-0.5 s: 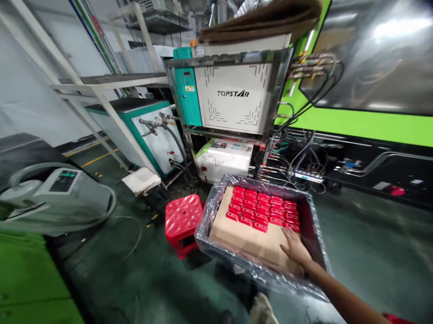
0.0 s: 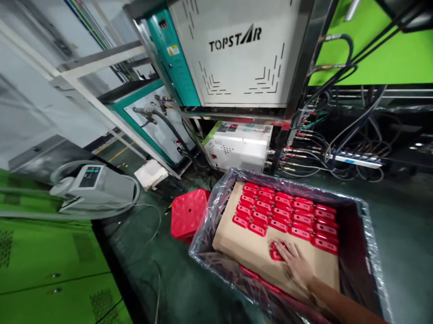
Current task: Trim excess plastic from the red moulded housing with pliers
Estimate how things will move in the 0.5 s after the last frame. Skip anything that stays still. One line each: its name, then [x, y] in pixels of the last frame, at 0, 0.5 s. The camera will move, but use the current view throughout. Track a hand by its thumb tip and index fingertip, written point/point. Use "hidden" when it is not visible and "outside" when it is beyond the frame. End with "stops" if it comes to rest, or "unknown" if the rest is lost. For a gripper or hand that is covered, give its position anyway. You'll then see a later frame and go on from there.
red moulded housing: [278, 251] [284, 260]
right hand: [283, 263]/[274, 246] [277, 262]/[284, 244]

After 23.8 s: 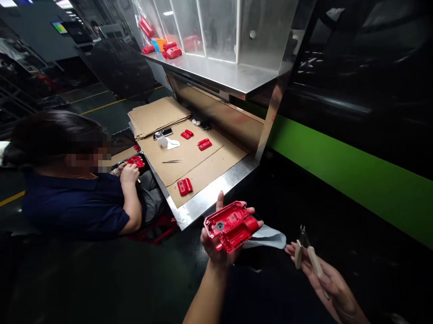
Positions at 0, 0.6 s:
beige-handled cutting pliers: [308, 253] [344, 273]
red moulded housing: [231, 227] [252, 249]
left hand: [201, 224]/[220, 194] [221, 260]/[240, 208]
right hand: [318, 270]/[297, 244] [368, 302]/[321, 259]

